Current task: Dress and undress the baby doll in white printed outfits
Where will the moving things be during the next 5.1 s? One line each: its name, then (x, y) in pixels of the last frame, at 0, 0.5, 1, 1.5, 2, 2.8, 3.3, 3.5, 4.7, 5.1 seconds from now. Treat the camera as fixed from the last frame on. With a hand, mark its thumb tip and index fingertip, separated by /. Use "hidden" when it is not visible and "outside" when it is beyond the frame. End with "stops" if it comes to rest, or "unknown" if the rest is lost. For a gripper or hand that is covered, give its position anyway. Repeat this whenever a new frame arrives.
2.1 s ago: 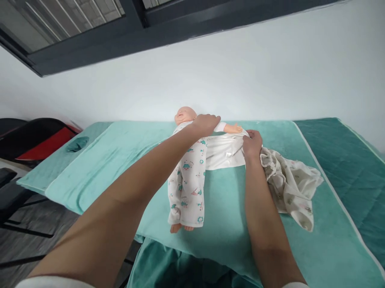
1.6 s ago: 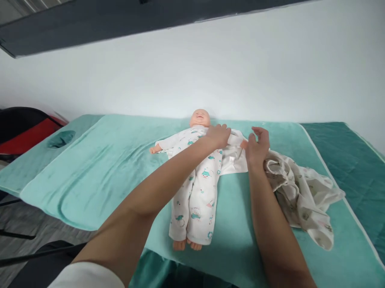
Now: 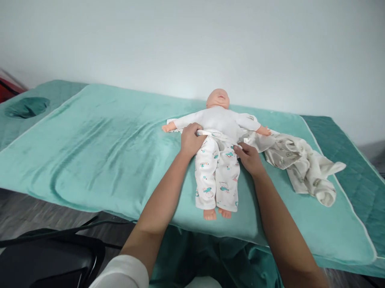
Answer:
white baby pants with teal print: (217, 172) (219, 181) (220, 180) (220, 167) (219, 170) (217, 176) (216, 179) (218, 178) outside hidden
left hand: (203, 133)/(201, 133) (206, 159)/(199, 152) (207, 155)/(201, 145) (208, 143)/(203, 143) (208, 156)/(202, 159) (204, 171)/(200, 171) (213, 193)/(204, 164) (215, 207)/(208, 167) (217, 273)/(184, 244) unknown
right hand: (234, 147)/(242, 156) (236, 146)/(240, 154) (233, 159)/(240, 168) (232, 142)/(237, 152) (233, 146)/(236, 155) (228, 167)/(232, 166) (219, 206)/(231, 178) (220, 203)/(231, 180) unknown

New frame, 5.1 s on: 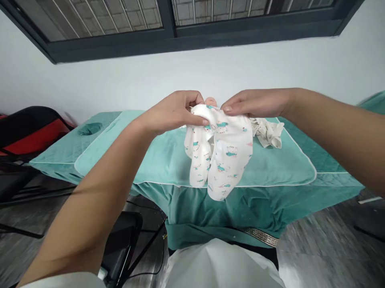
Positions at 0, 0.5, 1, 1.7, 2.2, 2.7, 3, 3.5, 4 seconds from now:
baby doll: (211, 102) (211, 102) (211, 102) (211, 102) (211, 102) (200, 105) (194, 98) (152, 86) (147, 105)
white baby pants with teal print: (219, 148) (225, 144) (217, 146) (188, 136) (189, 131) stops
left hand: (210, 126)/(202, 117) (218, 132)/(212, 130) (208, 110)/(198, 118) (184, 136)/(181, 133) (203, 128)/(202, 125) (199, 122)/(198, 122) (204, 114)/(207, 117) (167, 108)/(173, 114) (149, 120)/(154, 125)
right hand: (220, 111)/(233, 112) (226, 123)/(228, 119) unknown

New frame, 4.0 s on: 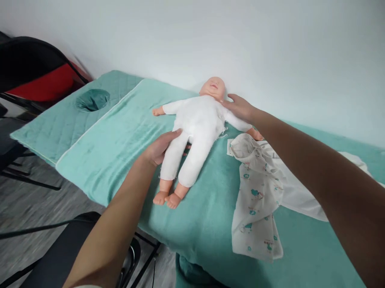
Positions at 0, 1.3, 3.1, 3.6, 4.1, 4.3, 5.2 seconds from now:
white baby pants with teal print: (256, 200) hidden outside outside outside outside outside
white baby shirt with teal print: (298, 190) hidden outside outside outside outside outside

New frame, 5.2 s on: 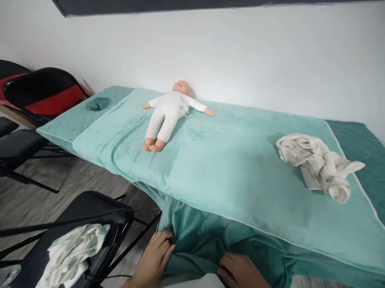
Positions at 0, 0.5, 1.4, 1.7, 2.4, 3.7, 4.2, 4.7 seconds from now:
cream printed baby wrap shirt: (301, 152) (301, 152) (288, 147) (251, 152) (249, 149) (244, 149) (246, 149) (247, 146)
cream printed baby pants: (332, 174) (332, 174) (323, 161) (272, 152) (277, 149) (384, 181) (314, 160) (321, 164)
left hand: (173, 245)/(171, 253) (176, 275)/(167, 279) (244, 144)/(241, 145) (243, 144)/(241, 137) (234, 140)/(235, 145) (217, 136)/(227, 134) (236, 143)/(230, 136) (236, 125)/(238, 126)
right hand: (217, 271)/(219, 275) outside (275, 151)/(277, 149) (262, 154)/(257, 152) (292, 145)/(279, 138) (326, 167)/(332, 162) (315, 163)/(323, 157) (326, 166)/(343, 153)

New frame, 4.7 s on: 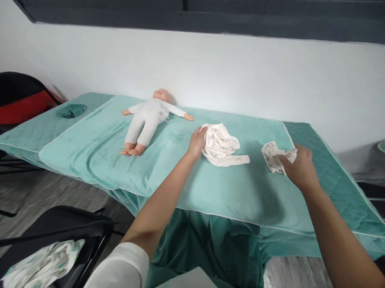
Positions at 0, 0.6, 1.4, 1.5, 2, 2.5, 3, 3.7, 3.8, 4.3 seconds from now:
cream printed baby wrap shirt: (220, 146) (222, 153) (219, 158) (215, 155) (207, 155) (207, 154) (207, 151) (209, 148) stops
left hand: (207, 127)/(209, 129) (212, 135)/(218, 129) (186, 132)/(186, 128) (186, 132)/(186, 128) (191, 133)/(189, 134) (185, 127)/(187, 128) (194, 130)/(192, 132) (196, 141)/(198, 137) (188, 146)/(187, 143) (179, 147)/(181, 148)
right hand: (277, 157)/(288, 146) (238, 134)/(229, 132) (250, 131)/(245, 132) (245, 131)/(239, 132) (217, 141)/(215, 136) (213, 141)/(217, 132) (212, 137)/(214, 132) (214, 136)/(219, 130) (214, 136)/(217, 131) (208, 141)/(206, 134)

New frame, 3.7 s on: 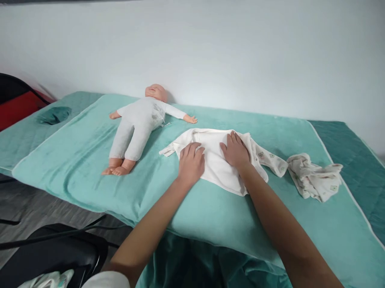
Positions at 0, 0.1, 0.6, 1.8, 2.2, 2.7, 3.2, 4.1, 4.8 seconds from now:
cream printed baby wrap shirt: (217, 160) (215, 160) (215, 158) (225, 159) (226, 161) (227, 160) (227, 160) (225, 161) (219, 162)
left hand: (201, 154)/(203, 148) (190, 160)/(189, 156) (179, 162)/(181, 162) (204, 186)/(211, 179) (176, 165)/(181, 157) (160, 148)/(165, 138) (161, 141)/(165, 130) (205, 181)/(208, 176) (177, 172)/(179, 165)
right hand: (222, 144)/(229, 135) (223, 144)/(226, 137) (215, 150)/(213, 140) (208, 139)/(204, 133) (210, 138)/(209, 135) (212, 138)/(214, 141) unknown

